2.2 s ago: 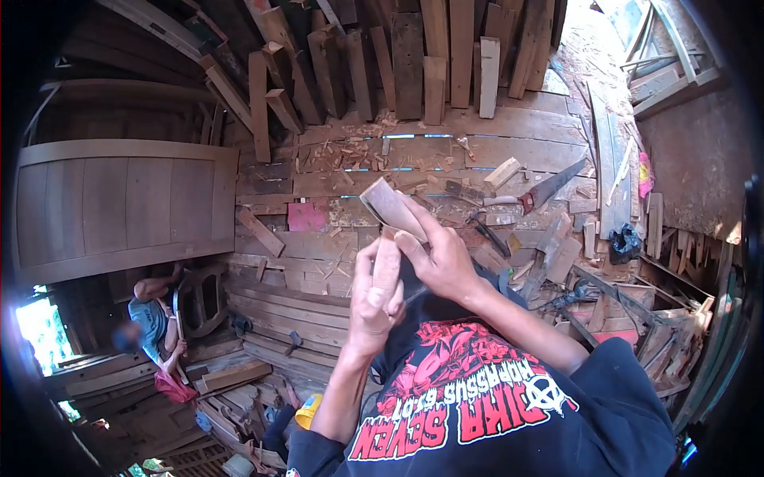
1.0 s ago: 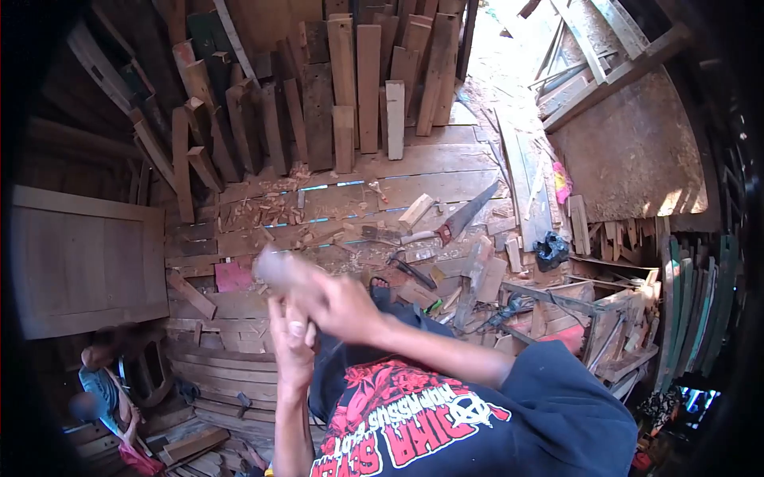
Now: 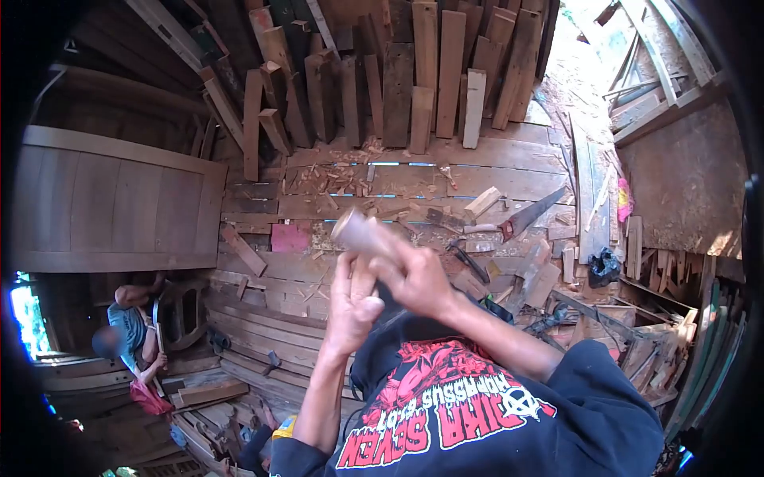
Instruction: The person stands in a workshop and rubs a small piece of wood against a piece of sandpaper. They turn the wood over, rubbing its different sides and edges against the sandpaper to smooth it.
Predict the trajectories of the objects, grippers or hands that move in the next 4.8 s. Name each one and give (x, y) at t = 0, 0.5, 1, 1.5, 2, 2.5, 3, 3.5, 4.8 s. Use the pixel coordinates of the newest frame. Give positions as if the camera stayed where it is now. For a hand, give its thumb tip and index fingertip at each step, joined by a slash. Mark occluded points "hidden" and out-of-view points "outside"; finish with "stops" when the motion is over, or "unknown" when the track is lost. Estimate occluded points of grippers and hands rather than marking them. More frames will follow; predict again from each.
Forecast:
small pointed wooden piece: (362, 277) (366, 282) (370, 272) (365, 271) (361, 269) (372, 269) (371, 256) (334, 273) (341, 318)
folded sandpaper: (364, 237) (367, 237) (375, 222) (368, 222) (369, 217) (365, 245) (354, 276) (371, 230) (401, 249)
left hand: (383, 290)/(365, 250) (403, 313)/(367, 257) (405, 299)/(372, 246) (400, 291)/(369, 243) (400, 292)/(371, 247) (412, 296)/(379, 245) (408, 306)/(380, 262) (365, 301)/(357, 278) (296, 280)/(318, 286)
right hand: (374, 261)/(378, 216) (376, 261)/(377, 219) (380, 254)/(378, 214) (370, 253)/(367, 215) (373, 255)/(364, 215) (374, 279)/(369, 233) (375, 287)/(366, 247) (384, 246)/(387, 218) (403, 268)/(409, 252)

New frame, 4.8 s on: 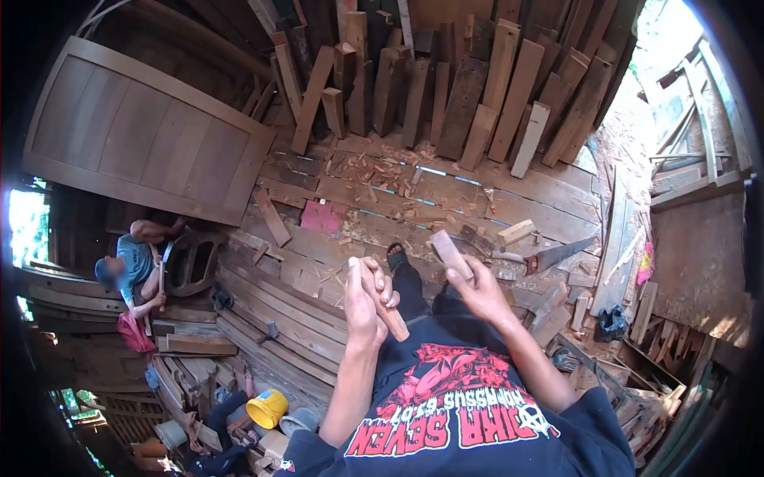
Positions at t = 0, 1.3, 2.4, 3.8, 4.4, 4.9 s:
small pointed wooden piece: (384, 306) (437, 293) (414, 295) (411, 287) (432, 293) (420, 283)
folded sandpaper: (450, 255) (467, 232) (464, 240) (447, 251) (454, 238) (434, 241)
left hand: (350, 259)/(371, 269) (431, 317)/(425, 307) (430, 288)/(425, 278) (358, 262)/(366, 279) (425, 284)/(438, 303) (414, 274)/(427, 294)
right hand: (450, 273)/(456, 260) (469, 242)/(457, 252) (467, 253)/(459, 256) (453, 261)/(440, 264) (460, 252)/(446, 255) (435, 270)/(447, 253)

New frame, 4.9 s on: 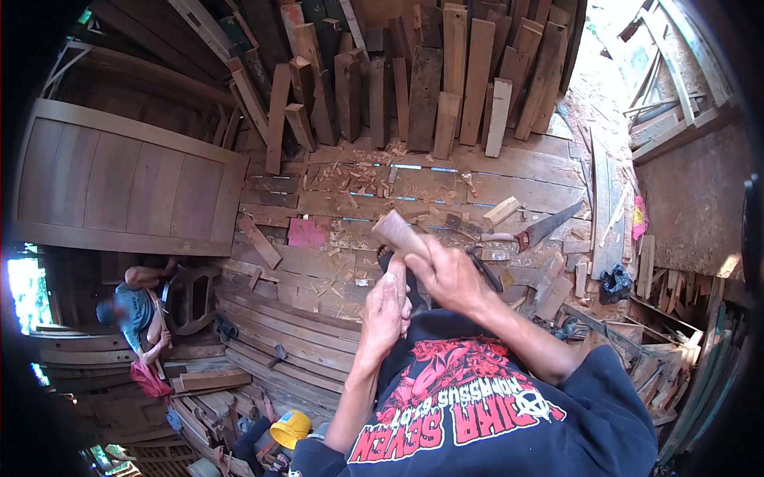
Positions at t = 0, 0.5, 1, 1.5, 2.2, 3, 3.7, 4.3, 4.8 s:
small pointed wooden piece: (396, 281) (392, 279) (376, 283) (381, 287) (392, 285) (389, 280) (377, 274) (405, 277) (396, 291)
folded sandpaper: (402, 237) (395, 229) (378, 238) (384, 246) (395, 244) (392, 240) (382, 239) (397, 225) (434, 222)
left hand: (388, 274)/(407, 291) (385, 267)/(400, 285) (371, 270)/(389, 286) (374, 271)/(392, 286) (385, 270)/(402, 285) (382, 265)/(397, 286) (374, 259)/(386, 284) (386, 267)/(401, 289) (385, 285)/(403, 273)
right hand: (408, 266)/(419, 247) (399, 255)/(417, 251) (386, 262)/(405, 259) (391, 260)/(408, 257) (403, 258)/(417, 256) (401, 257)/(413, 256) (393, 252)/(406, 251) (404, 247)/(407, 243) (437, 232)/(436, 244)

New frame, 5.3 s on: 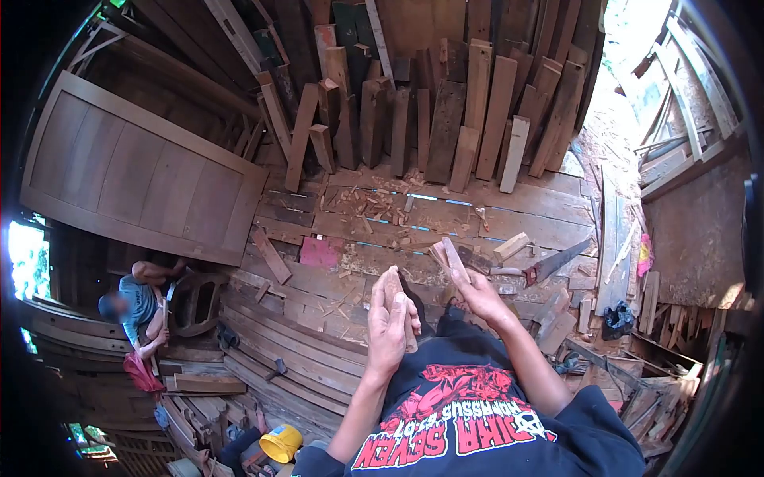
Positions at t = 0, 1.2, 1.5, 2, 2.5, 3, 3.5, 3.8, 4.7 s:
small pointed wooden piece: (398, 308) (404, 321) (427, 301) (421, 289) (404, 294) (402, 299) (398, 289) (400, 307) (400, 313)
folded sandpaper: (450, 262) (424, 282) (465, 254) (466, 245) (436, 262) (430, 268) (431, 273) (420, 283) (413, 287)
left hand: (402, 295)/(399, 276) (347, 288)/(367, 296) (404, 298)/(409, 302) (406, 296)/(394, 282) (359, 278)/(373, 267) (356, 278)/(377, 274) (409, 287)/(405, 276) (365, 274)/(381, 280) (373, 264)/(380, 270)
right hand: (454, 272)/(452, 282) (441, 287)/(423, 303) (474, 255)/(453, 273) (478, 244)/(454, 261) (447, 271)/(430, 286) (438, 279)/(424, 290) (433, 291)/(421, 289) (423, 303)/(415, 298) (420, 297)/(400, 309)

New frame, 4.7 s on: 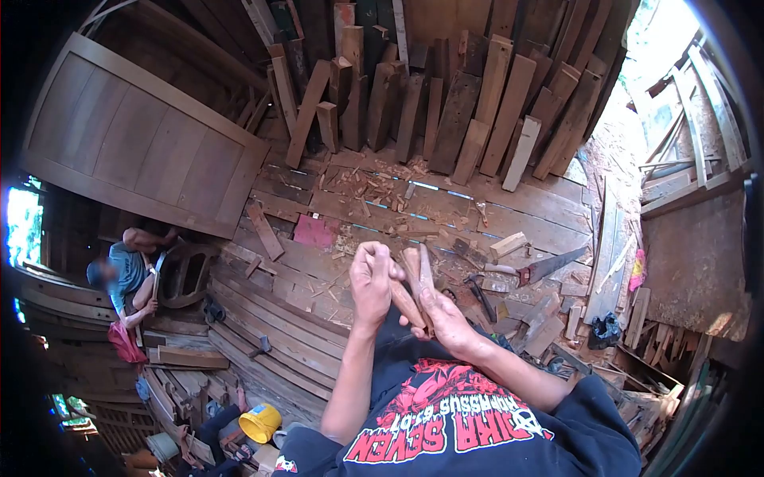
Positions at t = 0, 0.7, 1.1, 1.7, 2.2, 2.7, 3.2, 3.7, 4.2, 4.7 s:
small pointed wooden piece: (403, 301) (402, 279) (402, 272) (415, 295) (404, 298) (381, 290) (397, 288) (431, 287) (421, 285) (392, 290)
folded sandpaper: (419, 275) (429, 272) (424, 268) (433, 276) (411, 267) (394, 262) (408, 263) (443, 245) (436, 236) (392, 253)
left hand: (381, 247)/(387, 254) (352, 253)/(355, 250) (411, 283)/(415, 278) (410, 286)/(424, 273) (403, 291)/(413, 277) (385, 286)/(394, 270) (396, 282)/(406, 266) (428, 281)/(435, 264) (407, 280)/(420, 262) (384, 287)/(392, 272)
right hand: (426, 286)/(403, 297) (430, 281)/(411, 290) (428, 280)/(419, 284) (441, 291)/(445, 261) (421, 283)/(422, 252) (402, 272)/(403, 241) (419, 272)/(420, 242) (447, 267)/(451, 235) (440, 259)/(443, 229) (395, 277)/(399, 244)

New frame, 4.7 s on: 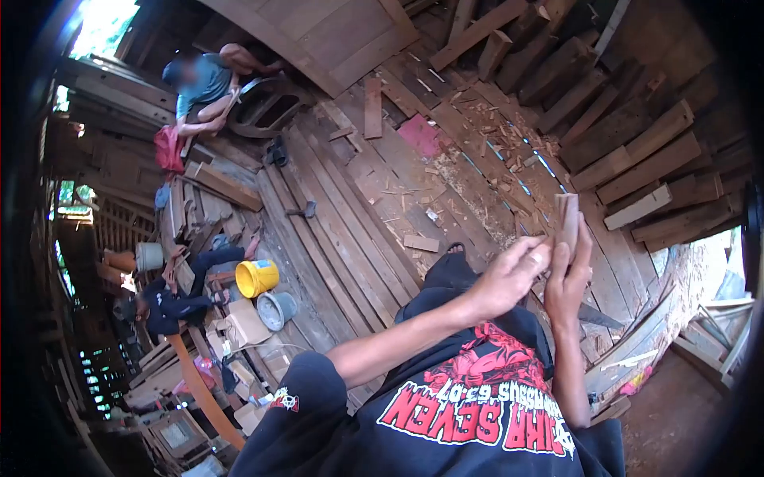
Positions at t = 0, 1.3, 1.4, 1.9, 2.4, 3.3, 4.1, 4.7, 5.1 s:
small pointed wooden piece: (540, 256) (439, 228) (442, 218) (442, 231) (444, 222) (470, 224) (470, 237) (462, 245) (479, 260)
folded sandpaper: (566, 224) (484, 185) (456, 207) (472, 198) (489, 189) (480, 211) (511, 215) (493, 222) (580, 207)
left hand: (539, 250)/(546, 238) (435, 219)/(457, 210) (440, 217)/(462, 211) (443, 213)/(467, 211) (441, 208)/(463, 205) (464, 218)/(480, 212) (465, 223)/(486, 217) (461, 237)/(484, 230) (455, 237)/(485, 232)
right hand: (556, 248)/(574, 221) (467, 212)/(493, 187) (468, 216)/(495, 193) (474, 218)/(498, 191) (475, 214)/(498, 192) (485, 226)/(514, 203) (492, 235)/(519, 214) (491, 245)/(520, 218) (568, 224)/(589, 208)

